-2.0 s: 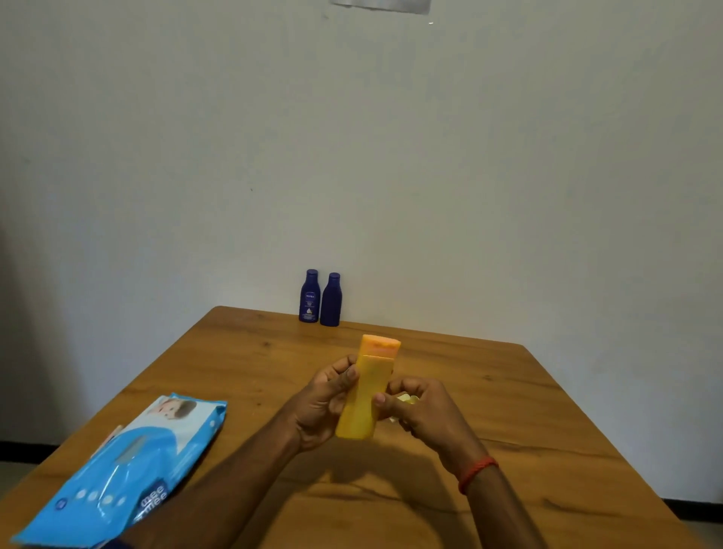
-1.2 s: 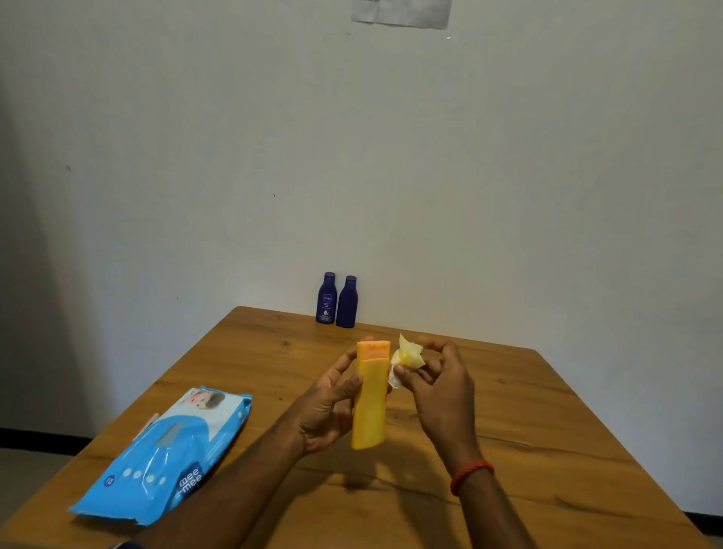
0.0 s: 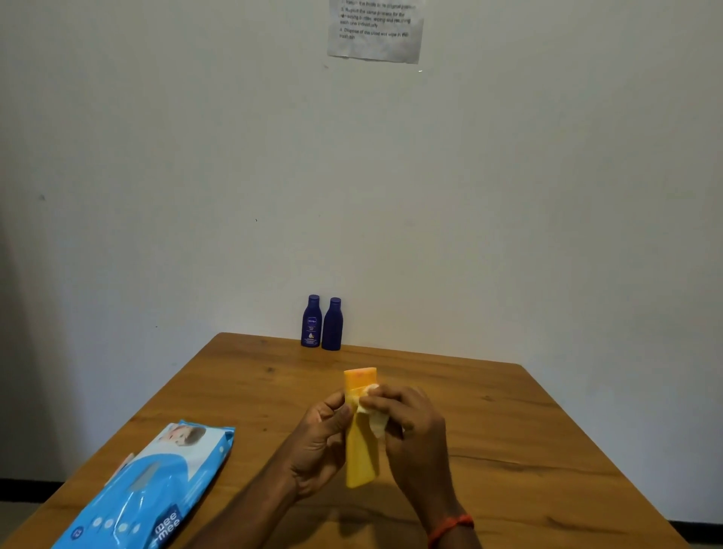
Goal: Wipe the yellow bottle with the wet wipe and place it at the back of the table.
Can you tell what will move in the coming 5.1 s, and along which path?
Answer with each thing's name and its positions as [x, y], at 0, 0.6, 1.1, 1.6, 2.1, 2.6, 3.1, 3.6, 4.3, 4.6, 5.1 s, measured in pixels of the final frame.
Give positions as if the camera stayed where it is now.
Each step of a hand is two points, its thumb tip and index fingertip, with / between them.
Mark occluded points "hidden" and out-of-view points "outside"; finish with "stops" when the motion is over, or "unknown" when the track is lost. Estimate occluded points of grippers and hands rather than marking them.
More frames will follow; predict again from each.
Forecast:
yellow lotion bottle: [361, 428] [361, 421] [361, 420] [351, 410] [354, 403] [359, 437] [351, 429] [360, 450] [359, 454] [358, 460] [368, 461]
crumpled wet wipe: [374, 410] [369, 393] [367, 393] [365, 477] [371, 395] [404, 405] [360, 449] [405, 422] [362, 419] [361, 422] [345, 422]
left hand: [364, 413]/[374, 396] [361, 402]/[373, 388] [360, 400]/[374, 389] [347, 390]/[367, 384] [349, 381]/[365, 371] [366, 420]/[379, 398] [353, 415]/[367, 400] [364, 452]/[371, 410] [364, 461]/[375, 426] [365, 464]/[375, 428] [367, 443]/[379, 423]
right hand: [369, 417]/[362, 394] [370, 395]/[359, 375] [372, 389]/[366, 371] [370, 478]/[354, 460] [383, 395]/[368, 379] [408, 410]/[407, 385] [352, 450]/[345, 432] [413, 435]/[409, 426] [373, 428]/[364, 414] [368, 424]/[360, 409] [358, 432]/[355, 417]

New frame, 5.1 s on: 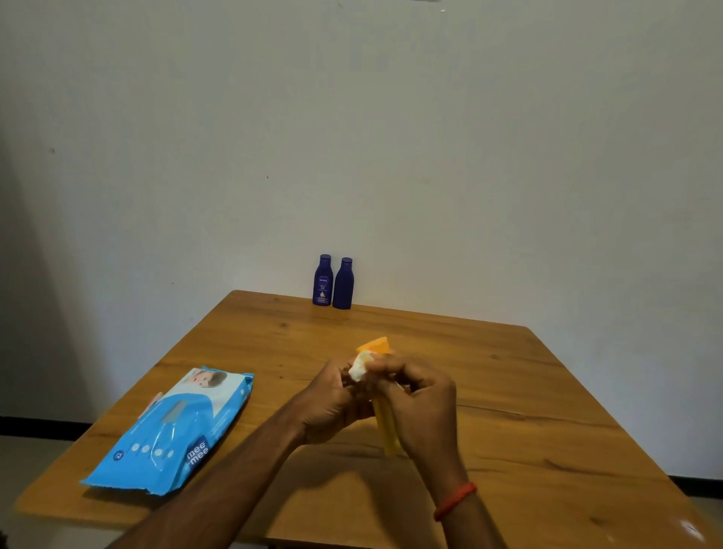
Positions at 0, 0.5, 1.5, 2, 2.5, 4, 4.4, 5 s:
yellow lotion bottle: [382, 402] [380, 399] [361, 394] [364, 403] [354, 407] [366, 412] [362, 396] [367, 407]
crumpled wet wipe: [361, 366] [367, 352] [404, 353] [373, 362] [402, 375] [364, 394] [351, 406] [371, 359]
left hand: [381, 386]/[392, 369] [381, 381]/[393, 367] [385, 388]/[380, 361] [387, 412]/[382, 373] [383, 386]/[364, 375] [337, 352]/[386, 357] [335, 340]/[382, 352] [341, 345]/[390, 360]
right hand: [373, 375]/[371, 361] [383, 361]/[376, 349] [409, 346]/[420, 318] [383, 359]/[372, 348] [406, 360]/[405, 354] [378, 409]/[364, 394] [361, 426]/[349, 413] [387, 379]/[371, 362]

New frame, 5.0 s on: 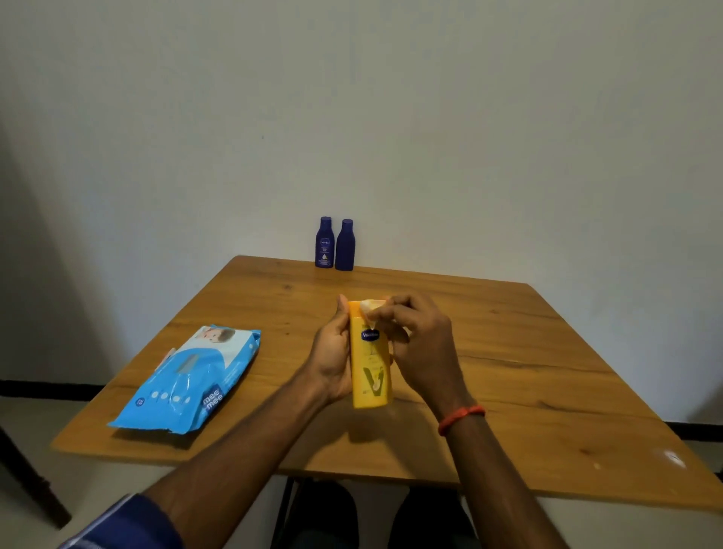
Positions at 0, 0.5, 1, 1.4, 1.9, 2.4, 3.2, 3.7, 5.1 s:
yellow lotion bottle: [369, 355] [358, 354] [350, 349] [352, 346] [370, 365] [356, 366] [364, 359] [367, 320] [369, 250]
crumpled wet wipe: [372, 309] [342, 403] [374, 377] [355, 387] [369, 305] [383, 354] [424, 353] [390, 335] hidden
left hand: [343, 298]/[391, 312] [328, 304]/[365, 301] [311, 302]/[354, 300] [322, 291]/[364, 291] [360, 299]/[398, 307] [371, 333]/[392, 325] [377, 296]/[398, 312] [352, 259]/[388, 280] [352, 269]/[353, 271]
right hand: [388, 328]/[373, 312] [335, 441]/[341, 417] [364, 397]/[367, 393] [354, 392]/[353, 360] [376, 312]/[379, 287] [379, 365]/[382, 355] [419, 311]/[410, 333] [367, 303]/[361, 297] [370, 247]/[376, 242]

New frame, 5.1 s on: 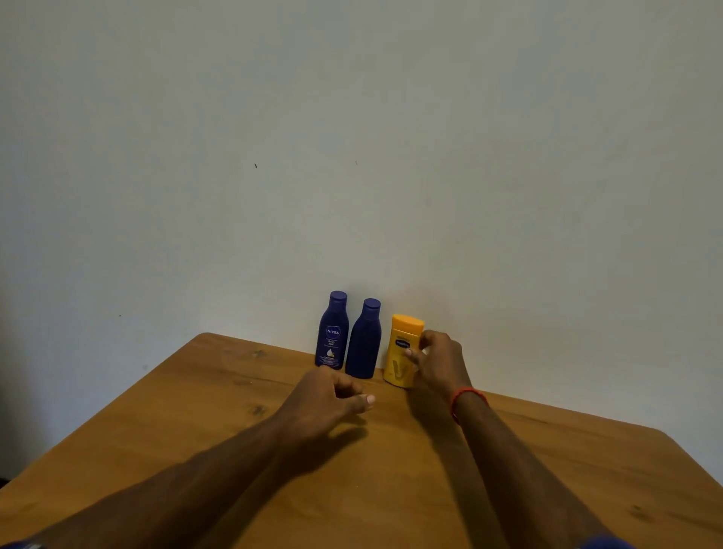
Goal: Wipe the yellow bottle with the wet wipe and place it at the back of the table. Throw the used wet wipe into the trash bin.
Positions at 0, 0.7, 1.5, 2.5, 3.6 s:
left hand: [372, 400]/[374, 401] [365, 396]/[367, 399] [368, 414]/[370, 403] outside outside
right hand: [405, 350]/[414, 339] [405, 357]/[408, 334] [398, 384]/[388, 377] outside outside

